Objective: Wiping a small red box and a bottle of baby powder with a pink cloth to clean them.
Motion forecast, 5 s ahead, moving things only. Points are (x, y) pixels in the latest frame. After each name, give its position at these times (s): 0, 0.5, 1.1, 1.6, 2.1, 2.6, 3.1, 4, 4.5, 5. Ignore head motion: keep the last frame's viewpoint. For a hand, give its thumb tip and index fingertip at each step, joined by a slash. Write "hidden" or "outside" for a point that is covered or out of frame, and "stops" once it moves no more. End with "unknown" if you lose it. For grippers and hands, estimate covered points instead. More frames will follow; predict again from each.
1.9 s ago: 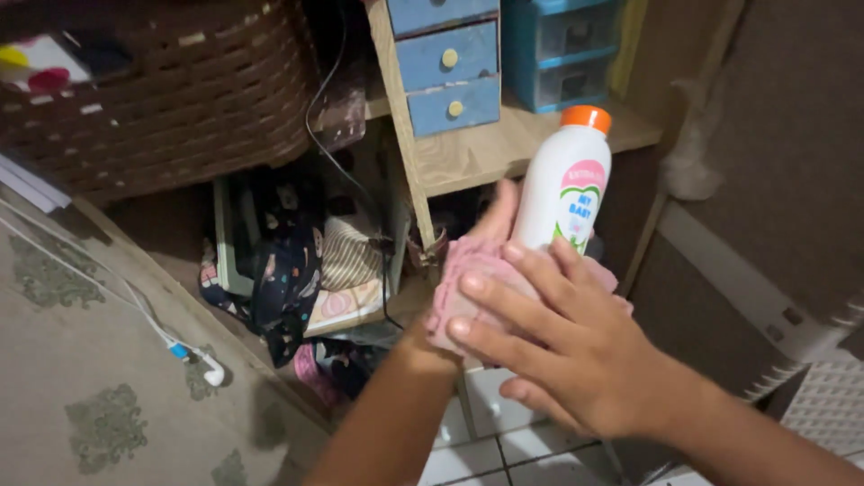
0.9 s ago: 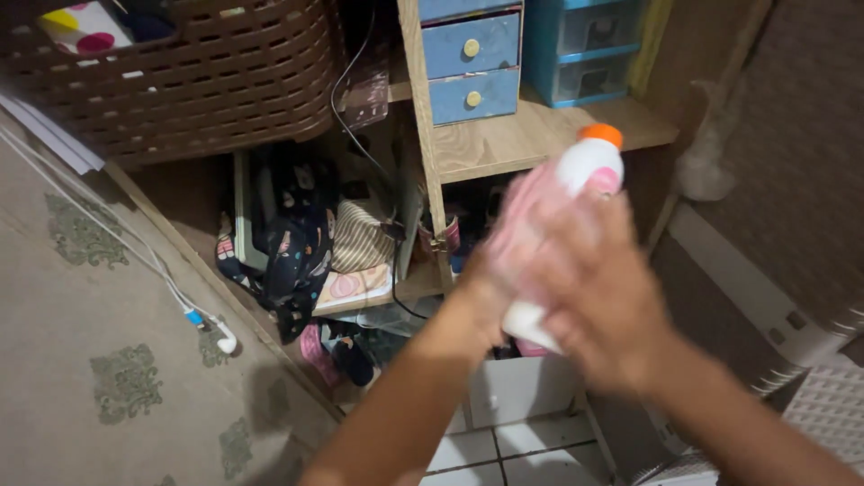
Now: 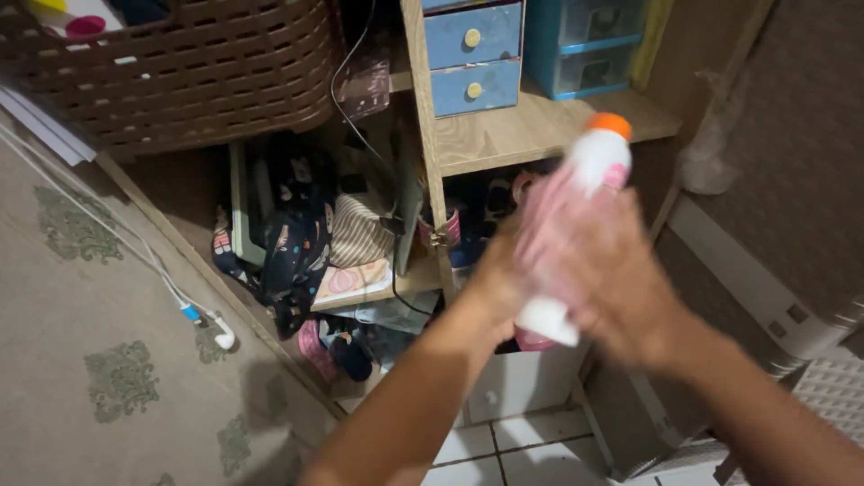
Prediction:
white baby powder bottle with orange cap: (578, 229) (556, 215) (556, 217) (542, 206) (567, 237) (610, 255) (609, 255) (551, 217) (592, 254) (626, 261)
pink cloth: (556, 234) (545, 239) (547, 240) (515, 260) (595, 182) (666, 146) (665, 146) (549, 216) (619, 170) (678, 147)
left hand: (569, 217)/(594, 207) (541, 194)/(564, 168) (551, 199)/(561, 162) (513, 174)/(544, 180) (551, 191)/(579, 198) (595, 212)/(620, 209) (598, 209)/(625, 194) (534, 181)/(566, 165) (581, 206)/(596, 183) (609, 211)/(619, 182)
right hand: (573, 310)/(556, 249) (559, 325)/(550, 233) (560, 359)/(554, 234) (537, 382)/(530, 255) (581, 316)/(599, 185) (659, 273)/(678, 133) (667, 267)/(680, 133) (572, 349)/(590, 194) (634, 285)/(636, 148) (654, 249)/(689, 118)

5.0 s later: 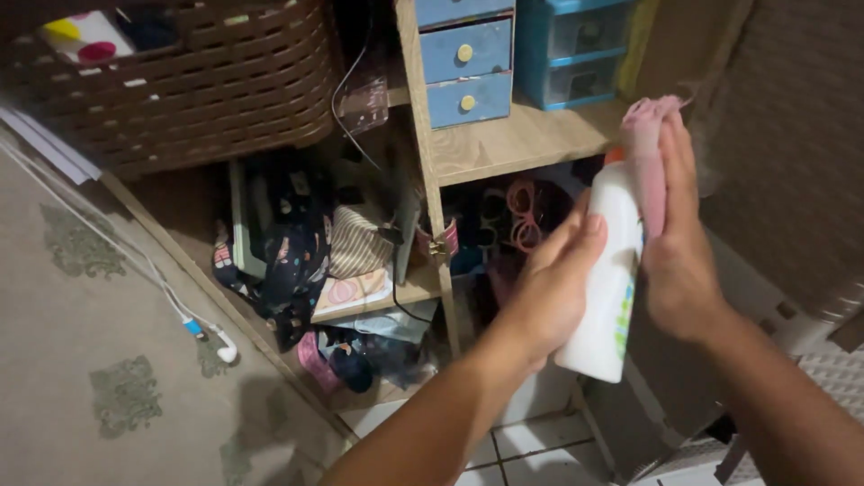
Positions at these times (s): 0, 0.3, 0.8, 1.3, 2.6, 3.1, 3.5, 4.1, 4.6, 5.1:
white baby powder bottle with orange cap: (609, 265) (534, 230) (573, 259) (591, 256) (590, 254) (532, 205) (566, 247) (593, 238) (580, 234) (598, 258)
pink cloth: (649, 155) (538, 242) (620, 169) (637, 145) (633, 143) (503, 245) (579, 173) (668, 134) (556, 215) (517, 336)
left hand: (590, 216)/(600, 189) (515, 185)/(547, 174) (561, 209)/(581, 194) (585, 210)/(609, 206) (574, 208)/(598, 205) (497, 182)/(524, 171) (545, 211)/(570, 198) (548, 204)/(591, 190) (582, 236)/(576, 186) (560, 222)/(593, 235)
right hand: (630, 252)/(660, 127) (551, 364)/(571, 219) (599, 295)/(643, 141) (622, 244)/(647, 125) (615, 221)/(647, 112) (507, 368)/(507, 239) (594, 247)/(605, 150) (637, 221)/(677, 126) (582, 296)/(554, 226) (529, 392)/(503, 343)

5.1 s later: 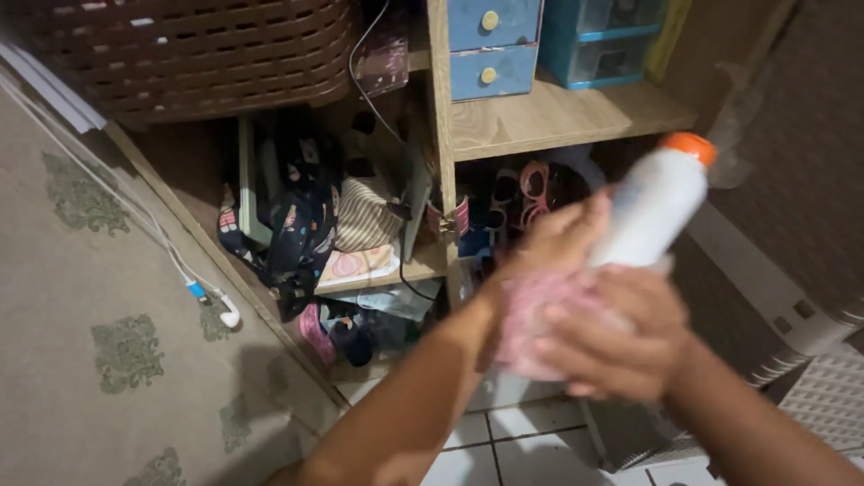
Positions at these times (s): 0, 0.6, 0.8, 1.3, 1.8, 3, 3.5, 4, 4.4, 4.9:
white baby powder bottle with orange cap: (629, 243) (640, 254) (682, 257) (669, 267) (617, 210) (604, 200) (621, 207) (607, 191) (602, 205) (625, 235)
pink cloth: (545, 319) (602, 247) (725, 148) (795, 122) (524, 265) (579, 195) (551, 220) (535, 233) (568, 189) (639, 157)
left hand: (592, 203)/(624, 219) (631, 250)/(647, 238) (685, 243)/(654, 193) (638, 260)/(675, 250) (575, 189)/(631, 238) (569, 184)/(597, 164) (597, 200)/(635, 206) (586, 189)/(626, 212) (587, 210)/(617, 204) (599, 200)/(641, 190)
right hand: (556, 376)/(530, 325) (633, 300)/(615, 248) (778, 169)/(743, 139) (761, 140)/(771, 124) (518, 328)/(497, 276) (587, 275)/(575, 206) (565, 286)/(538, 230) (537, 317)/(518, 244) (572, 297)/(582, 185) (610, 258)/(639, 148)

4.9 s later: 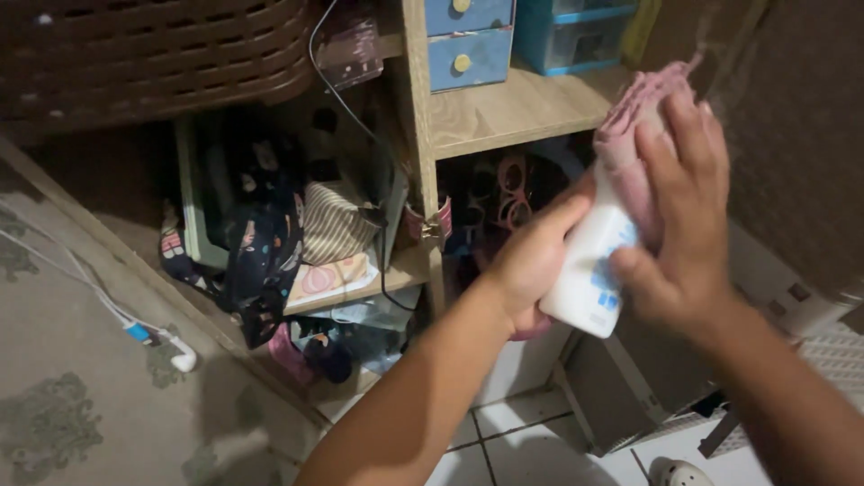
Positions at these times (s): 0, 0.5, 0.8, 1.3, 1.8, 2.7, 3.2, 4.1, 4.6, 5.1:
white baby powder bottle with orange cap: (610, 227) (612, 217) (597, 174) (572, 182) (620, 210) (632, 224) (650, 258) (628, 222) (625, 219) (642, 249)
pink cloth: (637, 142) (648, 125) (540, 225) (525, 206) (680, 103) (561, 235) (652, 189) (586, 225) (581, 226) (645, 182)
left hand: (583, 191)/(623, 178) (589, 177)/(630, 161) (581, 193)/(598, 162) (582, 166)/(612, 143) (595, 165)/(618, 116) (626, 247)/(625, 176) (638, 246)/(663, 224) (622, 240)/(641, 220) (629, 227)/(632, 181) (624, 231)/(643, 221)
right hand: (611, 255)/(634, 133) (623, 258)/(658, 119) (553, 368)/(545, 223) (527, 378)/(534, 220) (639, 271)/(669, 125) (599, 303)/(577, 239) (698, 252)/(676, 198) (645, 283)/(615, 223) (622, 304)/(595, 240) (679, 271)/(653, 192)

